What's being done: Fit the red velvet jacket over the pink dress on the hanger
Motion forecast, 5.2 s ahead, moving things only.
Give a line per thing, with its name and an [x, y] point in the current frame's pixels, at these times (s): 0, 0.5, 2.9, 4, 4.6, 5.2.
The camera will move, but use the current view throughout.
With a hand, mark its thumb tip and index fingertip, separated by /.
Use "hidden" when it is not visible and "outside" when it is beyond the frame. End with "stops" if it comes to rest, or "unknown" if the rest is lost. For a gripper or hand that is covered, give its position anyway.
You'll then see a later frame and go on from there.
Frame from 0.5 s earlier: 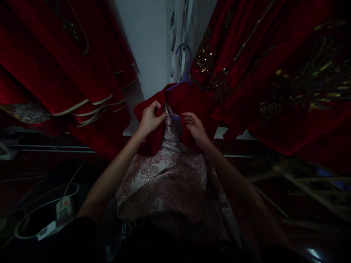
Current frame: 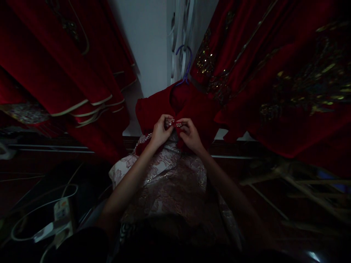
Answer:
left hand: [173, 125]/[172, 118] [173, 123]/[172, 122] [167, 133]/[168, 132] [160, 133]/[157, 126] [156, 129]/[155, 125] [157, 126]/[158, 125]
right hand: [181, 133]/[180, 122] [179, 124]/[177, 121] [172, 130]/[175, 123] [167, 131]/[165, 126] [165, 129]/[165, 126] [163, 129]/[164, 128]

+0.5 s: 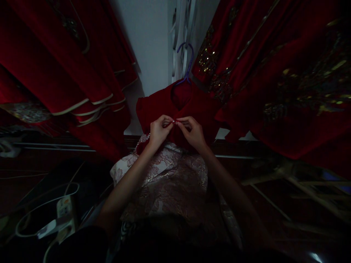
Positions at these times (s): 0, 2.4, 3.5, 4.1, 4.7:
left hand: [173, 123]/[172, 121] [168, 132]/[168, 132] [161, 132]/[158, 125] [156, 128]/[156, 125] [158, 126]/[159, 124]
right hand: [180, 123]/[178, 121] [173, 130]/[176, 122] [167, 130]/[166, 126] [165, 129]/[165, 126] [163, 129]/[165, 128]

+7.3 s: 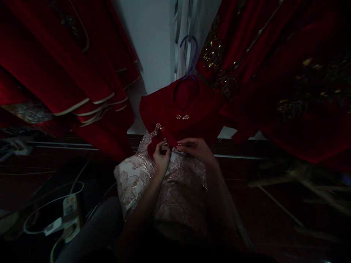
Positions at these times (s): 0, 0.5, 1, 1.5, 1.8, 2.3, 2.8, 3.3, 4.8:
left hand: [168, 147]/[165, 142] [165, 145]/[164, 142] [165, 146]/[163, 143] [166, 146]/[165, 144] [165, 146]/[164, 145] [159, 148]/[159, 143] [167, 145]/[165, 144] [167, 145]/[165, 144] [160, 130]/[162, 129]
right hand: [178, 148]/[175, 143] [169, 142]/[167, 138] [167, 144]/[167, 140] [168, 144]/[169, 140] [168, 144]/[167, 139] [172, 143]/[171, 140] [176, 142]/[174, 141] [173, 142]/[172, 140] [179, 147]/[178, 143]

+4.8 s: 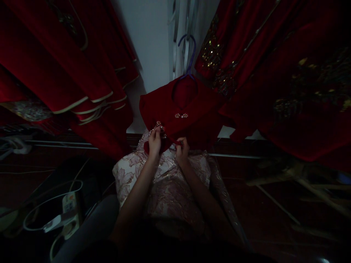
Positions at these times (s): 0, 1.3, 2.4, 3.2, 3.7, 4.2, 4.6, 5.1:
red velvet jacket: [181, 115] [185, 118] [184, 99] [139, 140] stops
pink brocade dress: [171, 181] [171, 181] [171, 181] [171, 180] [172, 179] [173, 179] [173, 187] [179, 193]
left hand: [159, 129]/[161, 128] [182, 115]/[180, 115] [138, 97]/[140, 92] [144, 126]/[144, 122] [160, 97]/[156, 84] [145, 104]/[142, 110] [169, 117]/[171, 116] [193, 136]/[193, 133]
right hand: [178, 146]/[177, 142] [182, 140]/[182, 141] [220, 97]/[223, 93] [229, 98]/[230, 107] [224, 103]/[222, 104] [246, 102]/[241, 103] [240, 122]/[236, 122] [251, 126]/[246, 126]

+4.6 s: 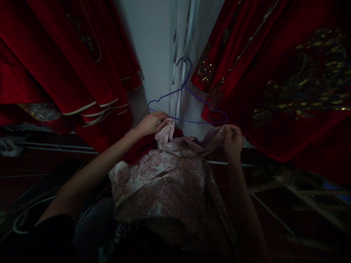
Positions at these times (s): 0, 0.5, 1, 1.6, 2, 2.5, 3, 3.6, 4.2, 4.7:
pink brocade dress: [170, 179] [174, 185] [175, 186] [174, 188] [173, 194] [173, 209] [170, 190] [169, 177] stops
left hand: [168, 122]/[170, 121] [188, 140]/[189, 137] [181, 139]/[181, 139] [179, 140]/[179, 139] [193, 141]/[194, 138] [186, 125]/[185, 127] [146, 115]/[145, 119] [145, 115]/[145, 116] [142, 116]/[142, 116] [150, 98]/[150, 101]
right hand: [228, 128]/[225, 129] [237, 132]/[234, 132] [242, 131]/[238, 131] [244, 123]/[240, 124] [220, 100]/[218, 102] [212, 103]/[208, 106] [214, 100]/[212, 104] [211, 100]/[210, 103] [212, 101]/[211, 103] [207, 102]/[207, 107]

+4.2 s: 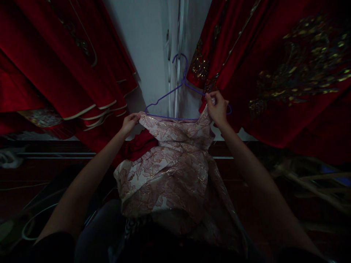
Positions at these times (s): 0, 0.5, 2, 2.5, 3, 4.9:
red velvet jacket: [140, 145] [140, 145] [153, 120] [151, 121] [146, 118] [179, 111]
left hand: [141, 115]/[141, 116] [147, 97]/[148, 100] [166, 81]/[164, 89] [158, 89]/[158, 95] [155, 82]/[157, 87] [159, 95]/[157, 93]
right hand: [208, 95]/[207, 98] [203, 97]/[203, 102] [203, 100]/[202, 103] unknown

